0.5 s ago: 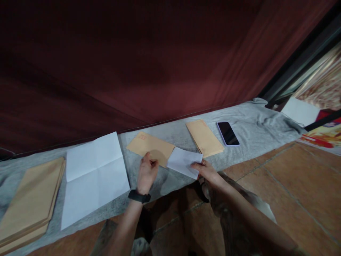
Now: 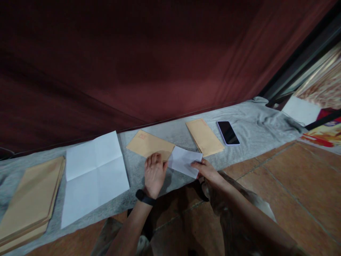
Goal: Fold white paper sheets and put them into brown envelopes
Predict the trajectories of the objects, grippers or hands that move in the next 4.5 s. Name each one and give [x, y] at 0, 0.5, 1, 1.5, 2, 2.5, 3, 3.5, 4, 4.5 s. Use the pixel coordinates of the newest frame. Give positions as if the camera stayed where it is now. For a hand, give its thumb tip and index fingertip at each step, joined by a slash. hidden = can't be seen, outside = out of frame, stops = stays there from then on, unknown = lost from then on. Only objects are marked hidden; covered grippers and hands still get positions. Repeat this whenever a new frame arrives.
brown envelope: [151, 146] [151, 146] [151, 146] [150, 146] [152, 146] [154, 147] [156, 149] [156, 152] [160, 161] [168, 164]
small folded white paper: [185, 161] [185, 161] [186, 160] [185, 162] [188, 157] [190, 153] [185, 156] stops
left hand: [165, 163]/[163, 157] [166, 163]/[167, 162] [166, 163]/[166, 162] [166, 163]/[167, 162] [162, 166]/[164, 166] [164, 167]/[164, 166] [167, 170]/[168, 168] [170, 172]/[171, 168] [163, 177]/[160, 149] [169, 182]/[167, 151]

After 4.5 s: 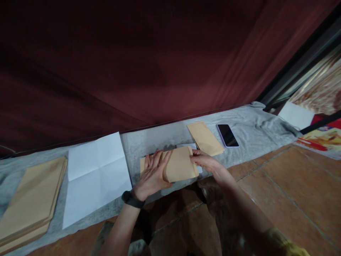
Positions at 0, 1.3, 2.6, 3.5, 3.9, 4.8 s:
brown envelope: [170, 165] [166, 166] [163, 168] [158, 162] [154, 161] [154, 164]
small folded white paper: [192, 149] [192, 149] [192, 149] [189, 157] [188, 157] [195, 161]
left hand: [171, 183]/[169, 152] [167, 183]/[165, 154] [168, 184]/[165, 154] [163, 175]/[159, 149] [158, 173]/[153, 147] [158, 178]/[156, 151]

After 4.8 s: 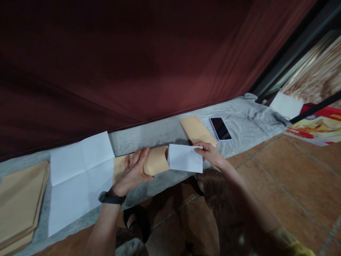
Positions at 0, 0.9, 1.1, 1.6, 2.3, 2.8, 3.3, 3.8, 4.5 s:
small folded white paper: [185, 158] [180, 157] [180, 156] [183, 152] [183, 153] [181, 153] [178, 156] stops
left hand: [151, 177]/[147, 149] [152, 177]/[147, 149] [152, 177]/[148, 149] [152, 177]/[147, 149] [152, 180]/[149, 151] [152, 179]/[150, 151] [154, 178]/[151, 150] [156, 178]/[155, 149] [151, 163]/[143, 146]
right hand: [194, 150]/[192, 150] [186, 153]/[185, 154] [185, 154]/[183, 152] [189, 149]/[188, 149] [188, 148]/[187, 149] [185, 149]/[184, 149] [182, 153]/[180, 150] [190, 157]/[190, 159] [185, 158]/[185, 155]

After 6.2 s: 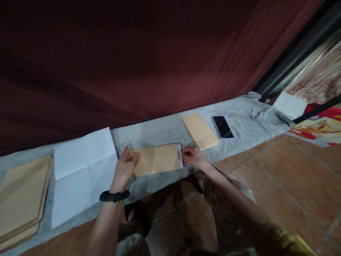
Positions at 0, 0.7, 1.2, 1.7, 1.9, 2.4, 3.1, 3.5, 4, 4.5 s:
brown envelope: [155, 160] [156, 159] [155, 160] [156, 159] [156, 158] [154, 159] [162, 142] stops
left hand: [139, 155]/[129, 147] [140, 154]/[127, 146] [140, 154]/[128, 146] [140, 152]/[131, 145] [156, 158]/[153, 148] [177, 172]/[182, 163] [171, 169]/[173, 157] [170, 168]/[172, 164] [166, 168]/[170, 168] [162, 167]/[165, 168]
right hand: [183, 155]/[181, 156] [181, 156]/[178, 159] [181, 155]/[177, 158] [181, 157]/[178, 160] [182, 154]/[178, 154] [177, 146]/[176, 145] [182, 153]/[184, 151] [183, 155]/[185, 155] [184, 161]/[179, 157] [182, 155]/[182, 157]

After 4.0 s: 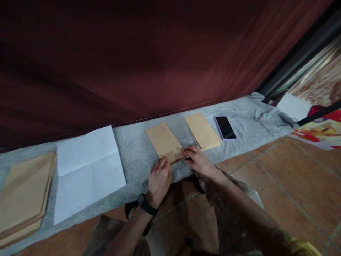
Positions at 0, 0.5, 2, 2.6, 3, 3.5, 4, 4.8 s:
brown envelope: [165, 142] [165, 143] [164, 142] [165, 140] [162, 132] [164, 143] [163, 146] [165, 144]
left hand: [168, 167]/[172, 167] [163, 167]/[167, 167] [179, 178]/[172, 161] [179, 176]/[171, 159] [171, 164]/[164, 150] [169, 163]/[170, 160] [174, 168]/[172, 159] [174, 168]/[171, 159]
right hand: [185, 161]/[181, 156] [184, 155]/[183, 156] [185, 154]/[183, 150] [177, 154]/[179, 153] [186, 145]/[181, 141] [172, 169]/[165, 165] [178, 163]/[170, 154] [183, 151]/[183, 151]

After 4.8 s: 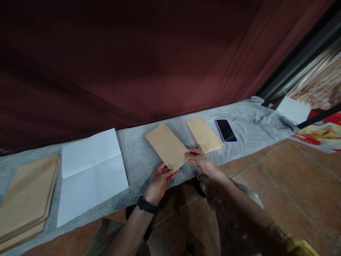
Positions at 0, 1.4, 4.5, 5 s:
brown envelope: [167, 146] [201, 130] [202, 133] [202, 133]
large creased white paper sheet: [93, 171] [93, 171] [90, 176] [138, 162]
right hand: [185, 154]/[185, 153] [214, 140]/[217, 137] [134, 167]/[135, 171] [169, 159]/[174, 163]

